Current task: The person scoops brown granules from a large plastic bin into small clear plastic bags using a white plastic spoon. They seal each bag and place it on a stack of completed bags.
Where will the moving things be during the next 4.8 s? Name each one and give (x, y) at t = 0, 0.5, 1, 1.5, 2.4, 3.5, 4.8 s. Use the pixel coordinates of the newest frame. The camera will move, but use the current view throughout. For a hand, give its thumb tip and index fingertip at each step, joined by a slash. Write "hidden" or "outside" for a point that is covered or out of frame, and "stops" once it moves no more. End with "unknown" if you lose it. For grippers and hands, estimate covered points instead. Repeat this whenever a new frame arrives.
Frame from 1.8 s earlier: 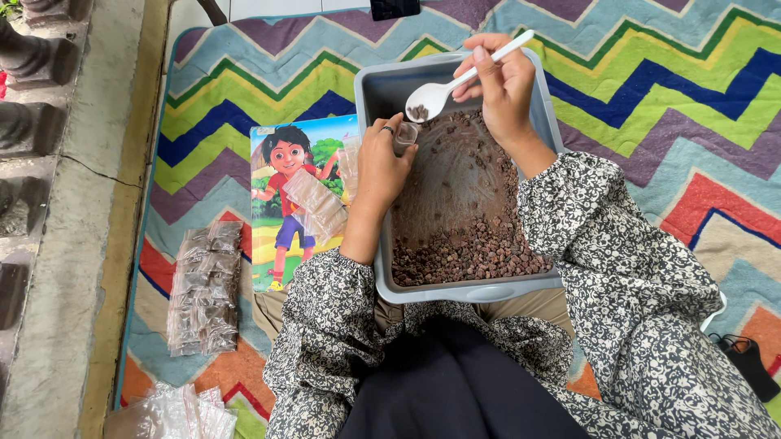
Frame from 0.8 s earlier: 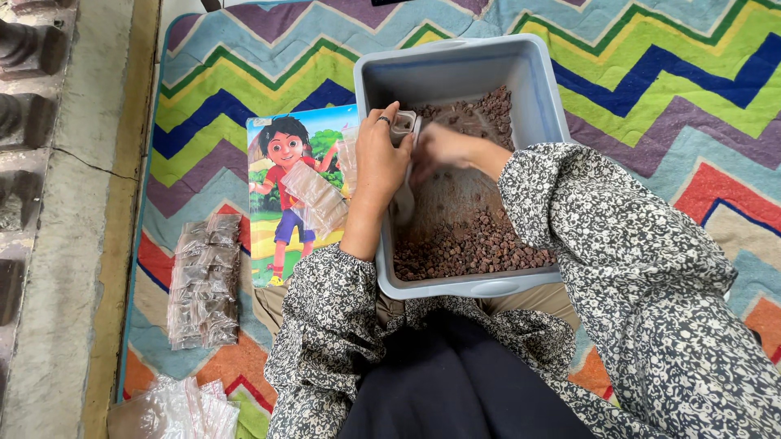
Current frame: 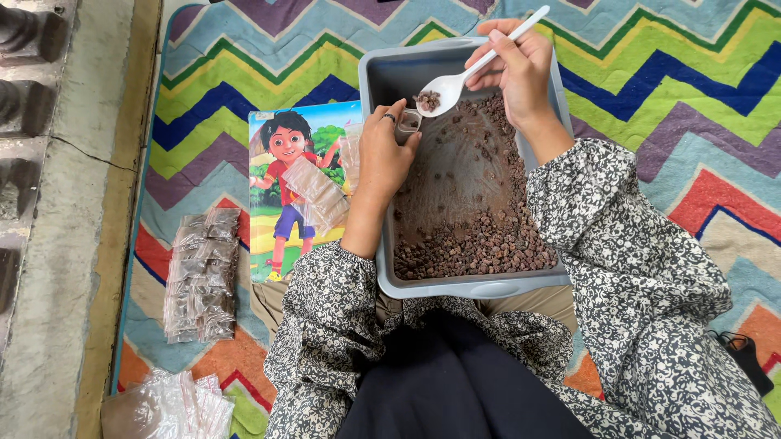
white plastic spoon: (476, 68) (473, 65) (494, 141) (485, 154) stops
small clear zip bag: (409, 123) (411, 124) (410, 121) (406, 118) (421, 109) (428, 132) (439, 119)
left hand: (416, 134)/(403, 99) (418, 136)/(404, 102) (418, 129)/(403, 101) (420, 125)/(398, 98) (433, 128)/(422, 119) (417, 146)/(423, 126) (442, 129)/(437, 110)
right hand: (492, 35)/(479, 34) (488, 33)/(481, 30) (484, 126)/(481, 115) (405, 147)/(422, 135) (435, 104)/(438, 107) (445, 133)/(447, 142) (432, 112)/(439, 117)

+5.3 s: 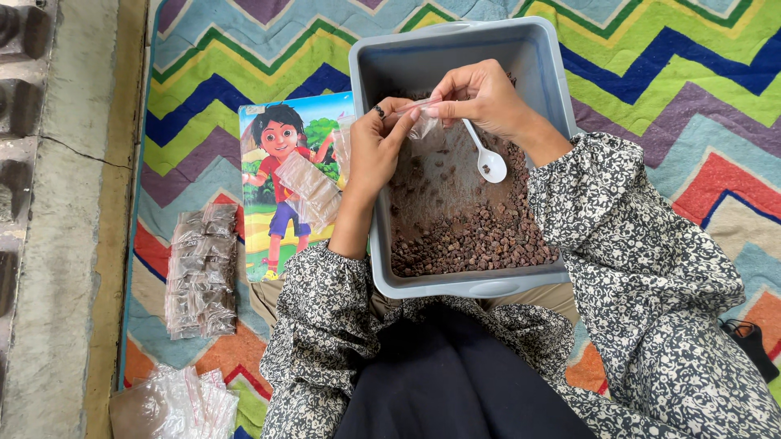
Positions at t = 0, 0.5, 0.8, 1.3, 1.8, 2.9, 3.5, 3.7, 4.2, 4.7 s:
small clear zip bag: (422, 119) (419, 114) (416, 125) (403, 113) (425, 129) (424, 131) (422, 131) (421, 133) (422, 128) (415, 130)
left hand: (417, 109)/(419, 111) (410, 108)/(416, 107) (409, 108)/(414, 110) (422, 128)/(395, 76) (408, 135)/(426, 108) (400, 146)/(423, 121) (404, 140)/(424, 117) (398, 146)/(422, 107) (403, 142)/(416, 128) (412, 137)/(405, 89)
right hand: (426, 112)/(431, 108) (431, 104)/(430, 97) (431, 100)/(428, 100) (424, 104)/(424, 103) (440, 90)/(441, 95) (438, 103)/(438, 110) (437, 103)/(438, 111) (438, 102)/(439, 112) (434, 101)/(442, 119) (416, 135)/(421, 133)

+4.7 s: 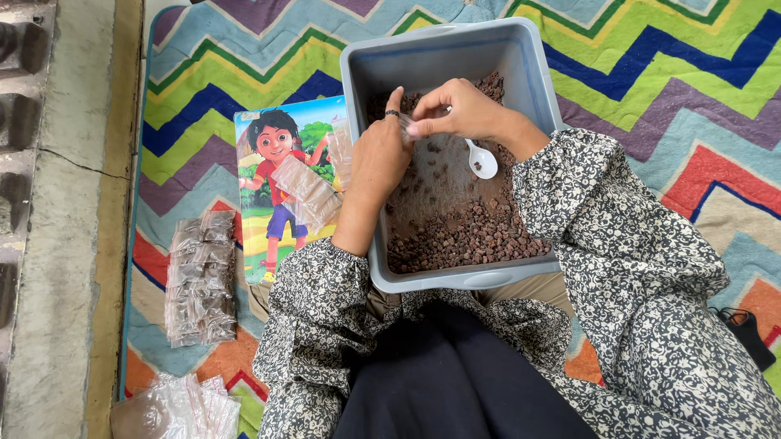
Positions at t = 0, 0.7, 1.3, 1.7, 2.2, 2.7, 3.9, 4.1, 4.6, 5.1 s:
small clear zip bag: (408, 129) (408, 117) (413, 126) (408, 126) (415, 111) (414, 113) (405, 110) (407, 109) (407, 117) (408, 121)
left hand: (405, 136)/(396, 90) (407, 128)/(409, 100) (403, 134)/(409, 118) (401, 139)/(396, 95) (407, 112)/(405, 125) (401, 108)/(407, 100) (395, 107)/(400, 97) (394, 104)/(403, 97) (405, 109)/(409, 107) (399, 104)/(406, 111)
right hand: (408, 133)/(413, 131) (415, 110)/(421, 117) (417, 97)/(425, 119) (419, 123)/(422, 118) (422, 112)/(414, 94) (427, 100)/(427, 92) (409, 97)/(414, 94) (411, 105)/(413, 96) (408, 115)/(411, 110) (412, 106)/(415, 101)

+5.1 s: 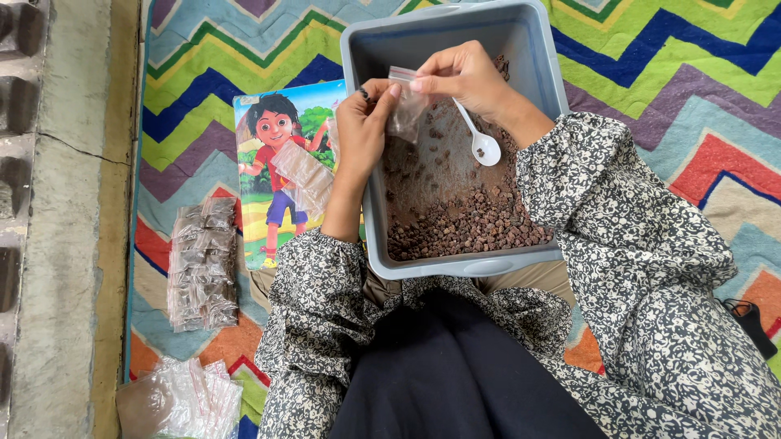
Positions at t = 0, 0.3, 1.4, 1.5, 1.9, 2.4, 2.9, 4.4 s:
small clear zip bag: (406, 105) (430, 87) (395, 84) (394, 85) (391, 97) (386, 93) (385, 95) (196, 225)
left hand: (396, 87)/(404, 94) (426, 111)/(426, 96) (395, 77)/(386, 64) (386, 81)/(387, 63) (390, 90)/(385, 54) (396, 77)/(368, 47) (399, 120)/(365, 60) (134, 242)/(123, 233)
right hand: (410, 89)/(413, 84) (424, 83)/(431, 87) (411, 87)/(412, 100) (410, 94)/(410, 103) (408, 116)/(406, 120) (405, 113)/(398, 112) (401, 115)/(401, 124) (175, 232)/(168, 225)

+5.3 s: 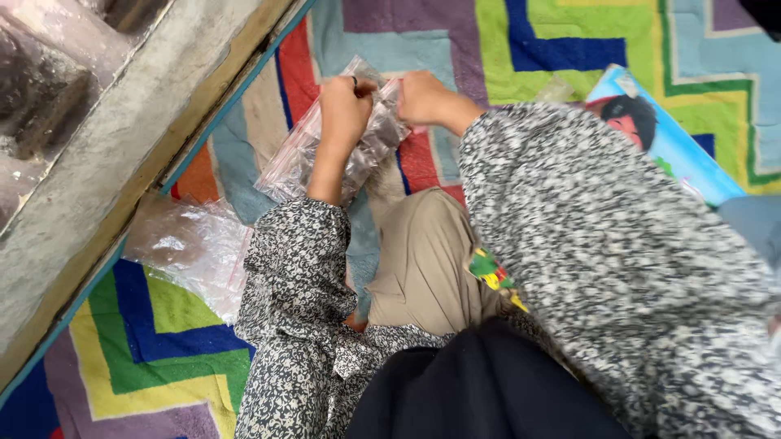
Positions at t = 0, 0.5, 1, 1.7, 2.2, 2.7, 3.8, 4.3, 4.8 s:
white plastic spoon: (734, 300) (734, 300) (734, 300) (734, 300) (734, 300) (734, 300) outside (675, 343) (676, 326)
small clear zip bag: (599, 189) (599, 189) (599, 189) (618, 185) outside outside outside outside outside
left hand: (364, 94)/(378, 86) (742, 239)/(746, 221) (607, 210)/(593, 216) (620, 185)/(606, 183) outside outside outside outside outside
right hand: (401, 110)/(411, 114) outside (688, 202)/(667, 207) (660, 176)/(660, 177) outside outside outside (742, 361)/(734, 358) (747, 353)/(745, 350)

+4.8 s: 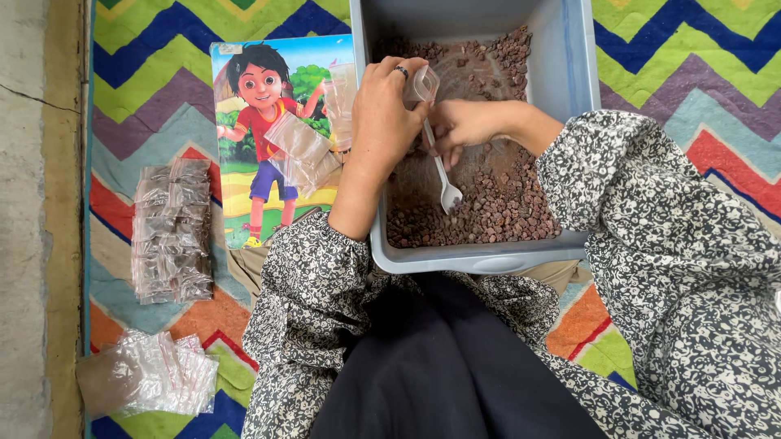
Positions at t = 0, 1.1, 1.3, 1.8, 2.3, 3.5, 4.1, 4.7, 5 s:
white plastic spoon: (439, 166) (517, 17) (526, 24) (459, 111) (473, 117) (473, 35) (481, 139) outside (531, 8)
left hand: (423, 101)/(423, 64) (440, 108)/(421, 67) (438, 110)/(422, 69) (437, 106)/(421, 69) (434, 105)/(418, 68) (435, 113)/(422, 76) stops
right hand: (433, 151)/(435, 149) outside outside (460, 92)/(452, 93) (465, 92)/(461, 95) (478, 18)/(471, 19) (473, 116)/(462, 122) outside outside

